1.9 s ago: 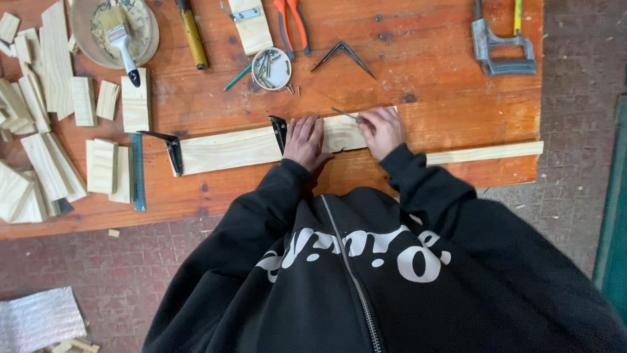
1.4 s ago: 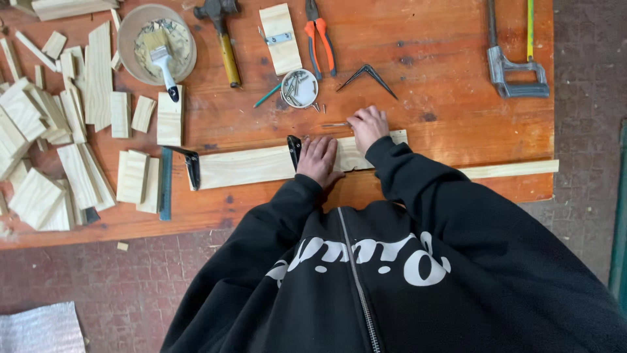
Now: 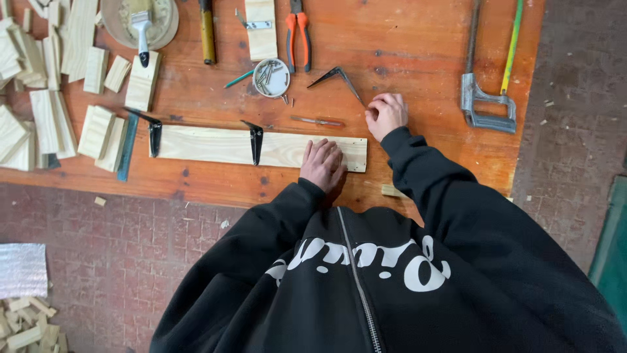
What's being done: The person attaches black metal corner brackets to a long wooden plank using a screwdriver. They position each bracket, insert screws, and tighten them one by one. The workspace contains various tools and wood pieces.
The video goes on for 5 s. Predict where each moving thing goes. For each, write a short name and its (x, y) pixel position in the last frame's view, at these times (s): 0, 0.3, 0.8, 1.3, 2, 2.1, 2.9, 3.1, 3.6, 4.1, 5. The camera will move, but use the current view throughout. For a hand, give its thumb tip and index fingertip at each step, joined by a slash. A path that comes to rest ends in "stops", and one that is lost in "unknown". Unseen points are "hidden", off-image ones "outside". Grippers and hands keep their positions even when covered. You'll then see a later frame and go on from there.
black metal corner bracket: (338, 73) (342, 74) (372, 136) (361, 140) stops
left hand: (345, 166)/(340, 151) (343, 168)/(340, 152) (357, 172)/(355, 150) (360, 168)/(353, 149) (360, 171)/(353, 153) (359, 170)/(353, 153) stops
right hand: (367, 113)/(371, 109) (370, 102)/(374, 102) (389, 119)/(390, 123) (363, 131)/(366, 125) (367, 135)/(363, 132) stops

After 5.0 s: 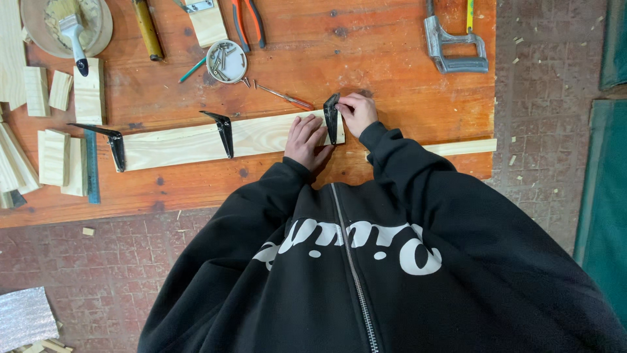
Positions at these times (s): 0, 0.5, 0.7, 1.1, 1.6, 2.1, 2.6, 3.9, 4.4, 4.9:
small metal screw: (255, 83) (255, 83) (255, 83) (255, 83) (251, 88) (247, 92) (330, 129) (330, 145) hidden hidden
left hand: (333, 144)/(326, 128) (333, 144)/(326, 128) (334, 145)/(326, 127) (290, 122)/(275, 108) (275, 124)/(267, 118) (276, 127)/(266, 117) (314, 140)/(306, 123) (335, 144)/(327, 126) (332, 144)/(326, 126) (325, 150)/(321, 131)
right hand: (338, 104)/(336, 101) (337, 105)/(335, 100) (340, 105)/(337, 94) (359, 80)/(356, 75) (248, 94)/(245, 85) (247, 94)/(247, 91) (332, 129)/(331, 124) (333, 144)/(335, 142) (322, 131)/(325, 130) (303, 109)/(302, 107)

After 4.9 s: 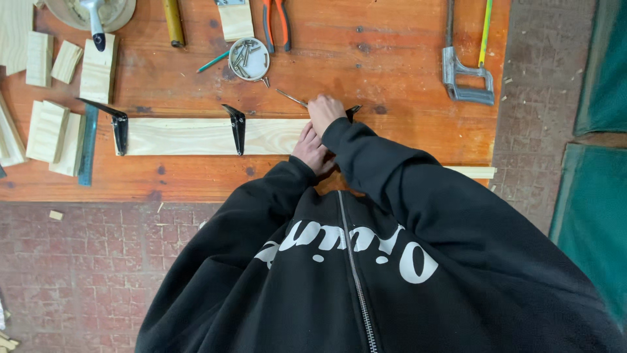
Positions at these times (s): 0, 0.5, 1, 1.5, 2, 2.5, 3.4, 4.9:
small red-handled screwdriver: (302, 102) (366, 130) (374, 151) (372, 154) (363, 154) (362, 152) (355, 150) (352, 152)
left hand: (335, 157)/(334, 139) (350, 156)/(348, 139) (351, 150)/(346, 147) stops
right hand: (317, 115)/(316, 113) (369, 134)/(375, 118) (371, 154)/(373, 145) (368, 156)/(367, 145) (362, 160)/(361, 152) (360, 157)/(365, 149) (365, 162)/(357, 155) (362, 166)/(360, 159)

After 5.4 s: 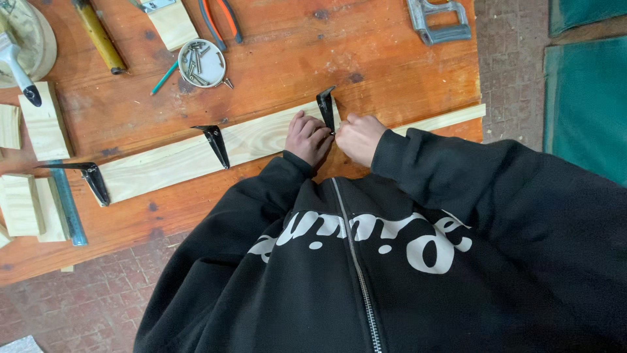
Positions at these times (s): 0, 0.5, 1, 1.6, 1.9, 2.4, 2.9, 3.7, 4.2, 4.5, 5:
small red-handled screwdriver: (337, 133) (338, 133) (368, 97) (352, 99) (348, 103) hidden hidden hidden hidden hidden hidden
small metal screw: (228, 83) (228, 83) (228, 83) (228, 83) (228, 83) (226, 82) (237, 87) (344, 98) (333, 98) stops
left hand: (333, 134)/(329, 131) (333, 134)/(329, 130) (327, 131)/(327, 123) (281, 121)/(275, 114) (278, 121)/(272, 113) (276, 121)/(269, 123) (275, 121)/(270, 120) (330, 112)/(315, 88) (332, 114)/(317, 94) stops
right hand: (351, 144)/(347, 139) (348, 146)/(353, 144) (370, 102)/(370, 91) (353, 116)/(364, 103) (283, 122)/(291, 120) (230, 87)/(226, 78) (236, 92)/(239, 85) (344, 97)/(345, 91) (335, 97)/(334, 95) stops

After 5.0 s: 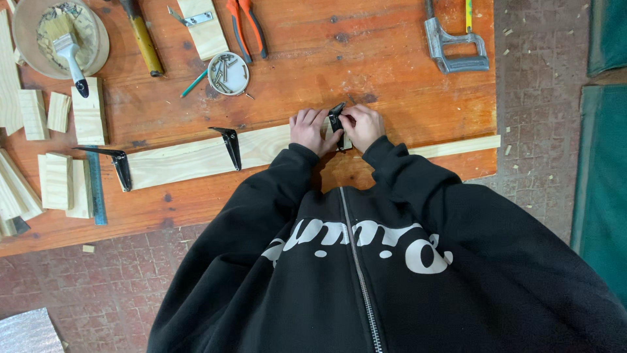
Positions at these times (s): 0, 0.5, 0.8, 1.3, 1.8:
small red-handled screwdriver: hidden hidden hidden (367, 117) (391, 107)
right hand: (341, 116)/(341, 113) (343, 117)/(340, 115) (342, 117)/(343, 113) (373, 131)/(379, 124) (388, 111)/(397, 96)

